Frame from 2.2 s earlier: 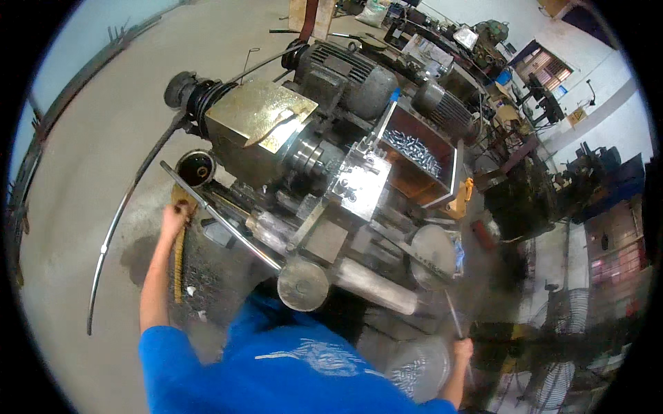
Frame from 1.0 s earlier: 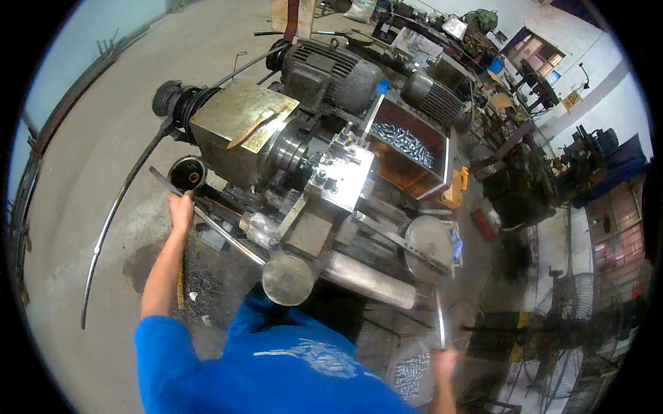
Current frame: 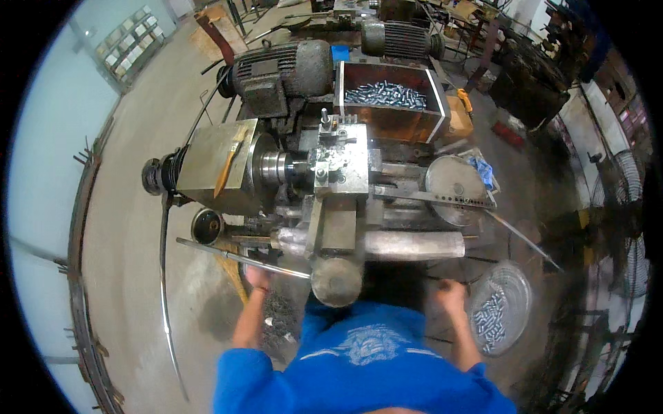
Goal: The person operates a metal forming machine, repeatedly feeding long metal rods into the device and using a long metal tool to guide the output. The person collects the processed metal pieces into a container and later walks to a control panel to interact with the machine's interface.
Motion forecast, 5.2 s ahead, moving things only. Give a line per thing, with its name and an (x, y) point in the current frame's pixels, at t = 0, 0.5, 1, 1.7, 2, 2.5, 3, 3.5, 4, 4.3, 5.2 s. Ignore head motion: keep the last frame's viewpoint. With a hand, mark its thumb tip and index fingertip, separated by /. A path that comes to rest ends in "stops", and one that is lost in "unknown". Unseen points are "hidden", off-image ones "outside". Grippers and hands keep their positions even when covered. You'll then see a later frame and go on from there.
long curved metal lever: (163, 285) (163, 285) (172, 275) (176, 257) (167, 234) (161, 264) (180, 281) (179, 310) (179, 310) (179, 310) (177, 294)
small metal workpiece: (305, 167) (305, 167) (287, 163) (391, 109) hidden hidden hidden hidden hidden hidden hidden
left hand: (259, 266)/(251, 261) (232, 265)/(229, 260) (184, 297)/(177, 304) (187, 271)/(187, 272) (186, 275)/(192, 277) (175, 274)/(177, 278) (190, 291)/(180, 284) (354, 240)/(364, 245) (336, 241)/(332, 248) (252, 245)/(253, 242) (183, 331)/(181, 327)
right hand: (442, 290)/(443, 279) (379, 201)/(373, 180) (294, 183)/(293, 174) (391, 128)/(393, 114) (445, 257)/(452, 244) (484, 293)/(487, 294) (489, 291)/(490, 288) (374, 269)/(360, 252) (348, 271)/(336, 257) (325, 221)/(317, 209) (311, 179)/(306, 170)

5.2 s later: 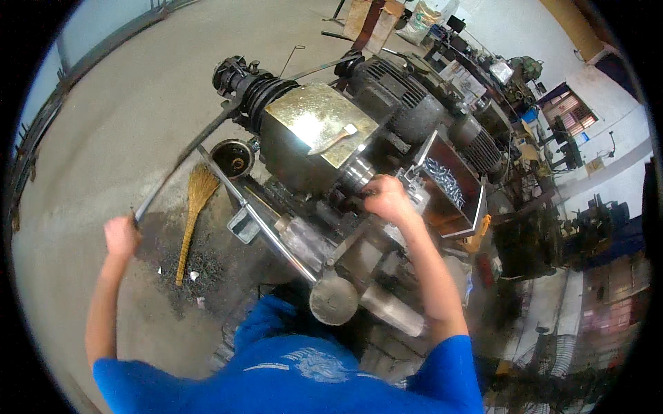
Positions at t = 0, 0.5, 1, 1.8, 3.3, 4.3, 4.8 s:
long curved metal lever: (155, 193) (160, 186) (140, 163) (154, 183) stops
straight metal lever on disc: (466, 355) (466, 355) (466, 355) (466, 355) (400, 356) (466, 361) (466, 361)
shiny metal tool slide: (412, 199) (412, 199) (412, 199) (412, 199) (391, 198) (398, 202) (398, 202)
small metal workpiece: (366, 191) (357, 179) (369, 188) (377, 189) stops
left hand: (130, 230)/(130, 225) (136, 224)/(137, 217) (113, 185)/(115, 179) (165, 223)/(163, 213) (228, 173)/(227, 174) (208, 183)/(210, 189) (239, 226)/(233, 216)
right hand: (369, 201)/(366, 190) (361, 189)/(360, 180) (368, 199)/(366, 189) (394, 236)/(393, 215) (379, 372)/(379, 366) (429, 345)/(450, 339) (383, 350)/(389, 344)

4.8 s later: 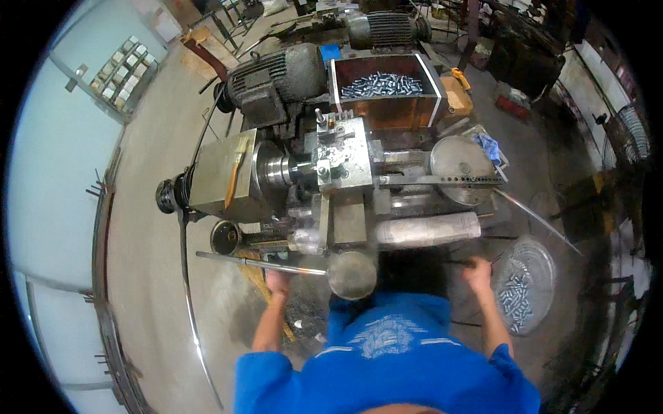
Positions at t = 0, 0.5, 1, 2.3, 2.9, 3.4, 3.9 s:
long curved metal lever: (187, 300) (187, 300) (192, 300) (210, 292) (206, 282) (197, 268) (191, 253)
small metal workpiece: (308, 169) (308, 169) (302, 165) (361, 107) hidden hidden hidden
left hand: (285, 268)/(275, 266) (264, 280)/(262, 279) (190, 311)/(196, 317) (228, 305)/(218, 305) (220, 290)/(221, 290) (208, 284)/(206, 284) (210, 272)/(207, 269)
right hand: (467, 269)/(469, 258) (364, 194)/(354, 174) (314, 184)/(311, 166) (365, 124)/(366, 117) (522, 187)/(535, 163) (490, 256)/(502, 238) (467, 285)/(476, 276)

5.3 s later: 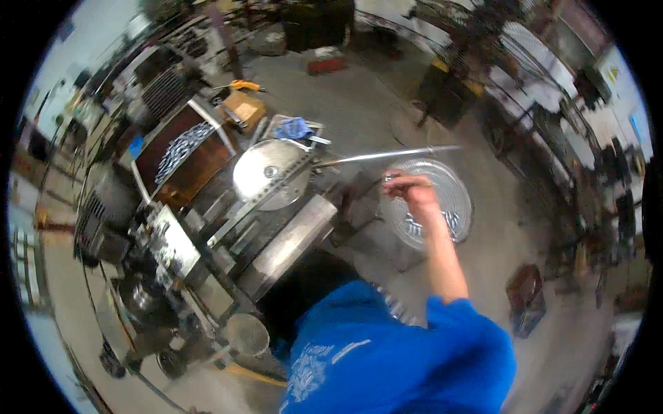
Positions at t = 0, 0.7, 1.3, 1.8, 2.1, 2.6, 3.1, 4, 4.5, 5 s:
long curved metal lever: (161, 396) outside outside outside outside outside outside outside stops
straight metal lever on disc: (390, 154) (390, 154) (390, 154) (390, 154) (390, 154) (390, 154) (390, 154) (394, 165) (400, 153) (366, 235)
shiny metal tool slide: (169, 242) (169, 242) (169, 242) (169, 242) (169, 242) (169, 242) (169, 242) (169, 242) (186, 230) (171, 250)
small metal workpiece: (388, 179) (193, 220) (170, 251) (168, 264) (174, 260) (173, 258) (168, 259) (177, 252) stops
left hand: outside/(195, 409) (196, 406)/(199, 406) (197, 405)/(200, 405) outside outside outside outside (219, 364)/(217, 360) (192, 377)/(196, 374) (180, 366)/(179, 367)
right hand: (405, 190)/(387, 186) (185, 255)/(178, 259) (164, 282)/(163, 272) (158, 288)/(158, 277) (163, 287)/(163, 275) (162, 284)/(163, 273) (164, 284)/(162, 275) (348, 172)/(339, 161) (413, 161)/(416, 150) (393, 255)/(390, 255)

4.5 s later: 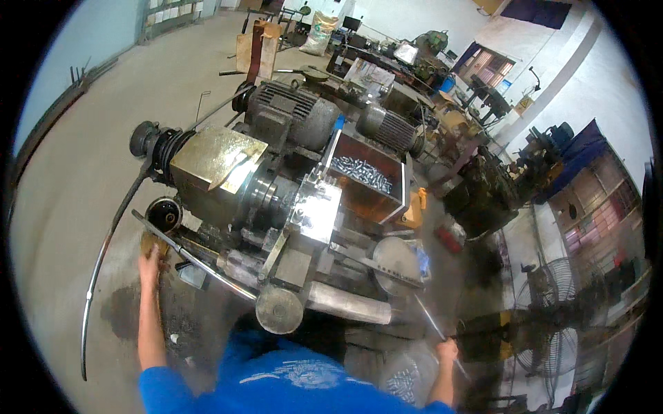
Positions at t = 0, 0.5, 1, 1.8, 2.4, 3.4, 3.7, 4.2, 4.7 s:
long curved metal lever: (97, 259) (97, 259) (97, 259) (97, 259) (97, 259) (97, 259) (125, 256) (130, 243) (128, 243)
straight metal lever on disc: (440, 333) (389, 350) (382, 344) (450, 318) (450, 325) stops
small metal workpiece: (282, 203) (282, 203) (282, 203) (282, 203) (282, 203) (279, 198) (273, 198) (341, 197) hidden
left hand: (160, 247)/(162, 250) (166, 231)/(161, 228) (162, 230)/(160, 230) (171, 234)/(171, 237) (194, 271)/(186, 271) (93, 235)/(90, 230) (130, 278)/(118, 284) (133, 266)/(133, 265) (131, 261)/(131, 256)
right hand: (439, 345)/(446, 342) (377, 377)/(373, 375) (365, 377)/(364, 372) (444, 322)/(458, 314) (365, 346)/(369, 340) (280, 211)/(281, 203) (274, 213)/(279, 204) (334, 210)/(334, 209) (387, 247)/(387, 232)

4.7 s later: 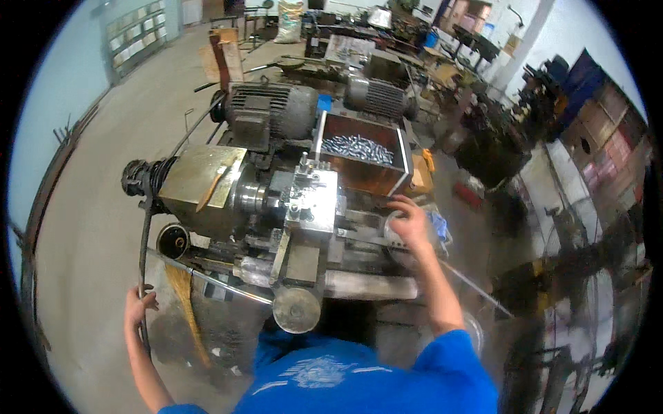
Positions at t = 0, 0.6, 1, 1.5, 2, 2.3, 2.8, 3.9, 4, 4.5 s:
long curved metal lever: (142, 277) (147, 243) (143, 275) (142, 274) (141, 315) (141, 315) (141, 315) (147, 305) (147, 305) (130, 294)
small metal workpiece: hidden hidden hidden hidden (329, 264) (324, 270) (309, 263) (287, 191) (287, 191) (297, 190)
left hand: (152, 292)/(151, 287) (141, 276)/(146, 277) (150, 288)/(149, 287) (152, 294)/(144, 288) (316, 269)/(325, 279) (317, 278)/(308, 288) (296, 268)/(290, 279) (161, 346)/(153, 347) (161, 345)/(152, 347) (122, 337)/(120, 334)
right hand: (396, 221)/(394, 205) (447, 345)/(447, 346) (436, 341)/(440, 341) (438, 327)/(438, 328) (337, 305)/(322, 285) (323, 307)/(314, 293) (308, 300)/(297, 285) (279, 208)/(274, 204) stops

